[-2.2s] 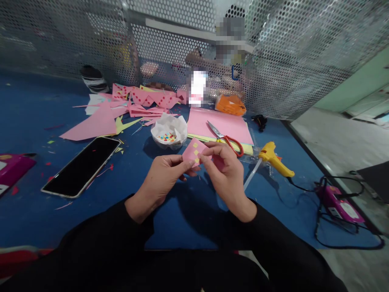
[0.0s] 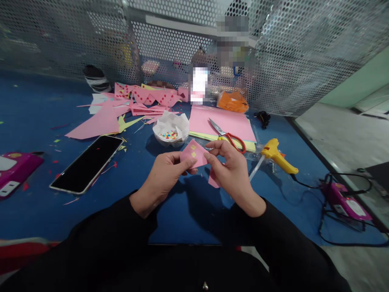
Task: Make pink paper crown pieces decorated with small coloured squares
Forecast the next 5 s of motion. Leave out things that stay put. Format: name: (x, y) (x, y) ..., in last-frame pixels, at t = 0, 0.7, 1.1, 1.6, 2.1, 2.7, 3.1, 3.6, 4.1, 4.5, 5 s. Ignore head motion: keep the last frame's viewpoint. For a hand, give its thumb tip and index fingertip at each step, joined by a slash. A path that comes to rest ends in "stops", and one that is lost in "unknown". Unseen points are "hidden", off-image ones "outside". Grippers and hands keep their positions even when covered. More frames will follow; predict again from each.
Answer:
pink paper crown piece with yellow squares: (199, 157) (200, 155) (191, 135) (196, 136) (196, 136) (197, 137) (195, 138) (197, 136) (200, 134) (199, 143) (151, 69)
left hand: (200, 159)/(199, 164) (202, 156)/(199, 162) (181, 137)/(177, 142) (182, 138)/(182, 144) (185, 142)/(181, 147) (187, 143)/(182, 148) (186, 141)/(180, 147) (184, 141)/(179, 146) (165, 136)/(156, 137) (178, 141)/(184, 136) (140, 67)/(143, 69)
right hand: (208, 153)/(206, 148) (209, 151)/(209, 146) (232, 134)/(232, 130) (210, 145)/(217, 137) (210, 146)/(217, 136) (211, 146)/(216, 138) (209, 146)/(215, 138) (210, 145)/(216, 138) (214, 144)/(221, 133) (207, 149)/(214, 135) (189, 169)/(184, 159)

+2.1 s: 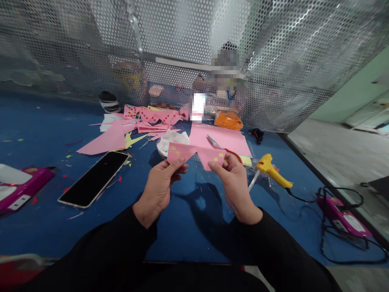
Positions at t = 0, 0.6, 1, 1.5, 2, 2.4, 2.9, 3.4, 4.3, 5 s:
pink paper crown piece with yellow squares: (196, 152) (197, 153) (195, 154) (197, 152) (200, 150) (199, 159) (159, 96) (153, 115) stops
pointed pink paper sheet: (107, 140) (107, 140) (107, 140) (107, 140) (107, 140) (107, 140) (107, 140) (107, 140) (107, 140) (104, 126)
left hand: (187, 158)/(183, 163) (188, 159)/(184, 163) (187, 157)/(182, 162) (186, 157)/(181, 162) (170, 153)/(162, 153) (181, 157)/(186, 153) (151, 96)/(152, 97) (157, 129)/(158, 121) (158, 133)/(158, 126) unknown
right hand: (209, 161)/(215, 153) (209, 161)/(214, 154) (208, 162)/(213, 154) (209, 161)/(214, 154) (213, 159)/(219, 149) (206, 164)/(213, 152) (190, 183)/(186, 173) (193, 178)/(189, 169) (190, 179)/(187, 177) (191, 182)/(187, 180)

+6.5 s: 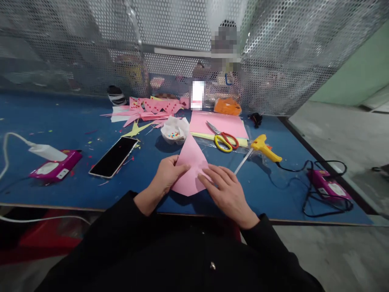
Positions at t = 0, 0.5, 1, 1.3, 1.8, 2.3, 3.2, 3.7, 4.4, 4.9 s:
left hand: (192, 164)/(190, 161) (181, 188)/(179, 177) (178, 187)/(180, 189) (179, 183)/(179, 187) (180, 180)/(176, 185) (181, 178)/(176, 184) (181, 178)/(174, 184) (183, 180)/(188, 177) (191, 196)/(198, 186) (177, 195)/(183, 186)
right hand: (208, 184)/(199, 177) (205, 184)/(202, 184) (210, 185)/(207, 187) (212, 183)/(211, 185) (215, 181)/(216, 185) (216, 181)/(216, 184) (215, 180)/(217, 185) (217, 181)/(217, 184) (208, 195)/(202, 177) (212, 202)/(211, 184)

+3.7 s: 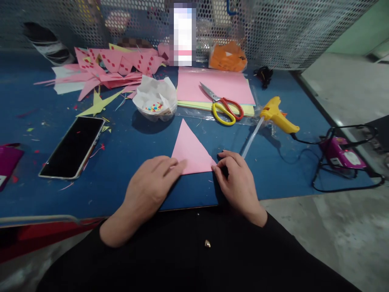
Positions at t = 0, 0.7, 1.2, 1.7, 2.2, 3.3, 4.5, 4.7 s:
pointed pink paper sheet: (190, 152) (189, 151) (188, 154) (185, 148) (184, 123) (185, 118) (179, 135) (177, 130)
scissors with red and yellow handles: (219, 102) (219, 102) (219, 102) (219, 102) (219, 102) (219, 102) (215, 102) (239, 75)
left hand: (175, 172)/(181, 166) (187, 189)/(195, 174) (169, 191)/(175, 177) (178, 172)/(183, 170) (186, 103)/(178, 113) (172, 89)/(165, 109) (187, 112)/(183, 107) (183, 105)/(179, 100)
right hand: (217, 165)/(217, 170) (207, 186)/(199, 166) (213, 192)/(210, 170) (197, 170)/(194, 169) (198, 112)/(208, 127) (213, 101)/(212, 113) (222, 116)/(223, 98) (220, 101)/(225, 88)

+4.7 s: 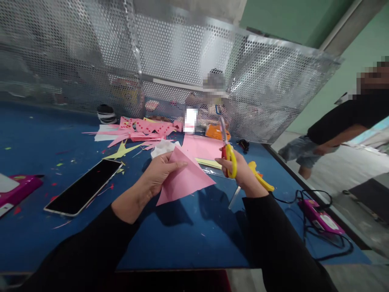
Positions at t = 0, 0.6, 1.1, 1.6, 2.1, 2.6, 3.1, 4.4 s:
pointed pink paper sheet: (184, 178) (186, 180) (180, 170) (161, 155) (168, 162) (170, 164) stops
scissors with red and yellow handles: (227, 146) (220, 163) (224, 163) (224, 178) (219, 185) (217, 186) (217, 185) (215, 188)
left hand: (191, 163)/(188, 158) (193, 167)/(191, 165) (189, 164)/(185, 160) (168, 148)/(162, 143) (175, 155)/(171, 150) (179, 158)/(175, 151) stops
right hand: (214, 161)/(218, 152) (204, 174)/(206, 167) (209, 175)/(212, 158) (232, 186)/(211, 176) (230, 191)/(209, 185) (225, 193)/(208, 188) (224, 194)/(207, 187) (212, 196)/(204, 194)

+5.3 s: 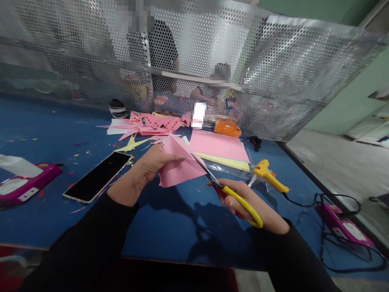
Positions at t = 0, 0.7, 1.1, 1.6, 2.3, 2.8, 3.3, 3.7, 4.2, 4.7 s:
pointed pink paper sheet: (180, 163) (182, 164) (182, 164) (182, 164) (187, 171) (187, 170) (185, 169) (188, 173) stops
left hand: (189, 158)/(185, 149) (192, 160)/(188, 152) (192, 158)/(187, 151) (192, 157)/(188, 149) (198, 162)/(194, 154) (196, 160)/(192, 156) (191, 152)/(188, 156) (195, 157)/(192, 160) (198, 160)/(194, 162) (196, 154)/(193, 160)
right hand: (223, 199)/(212, 195) (215, 198)/(209, 192) (219, 200)/(211, 195) (223, 201)/(211, 193) (217, 197)/(217, 200) (212, 195)/(212, 197) (217, 199)/(209, 193) (217, 197)/(216, 198) (216, 196)/(221, 200) (213, 194)/(222, 200)

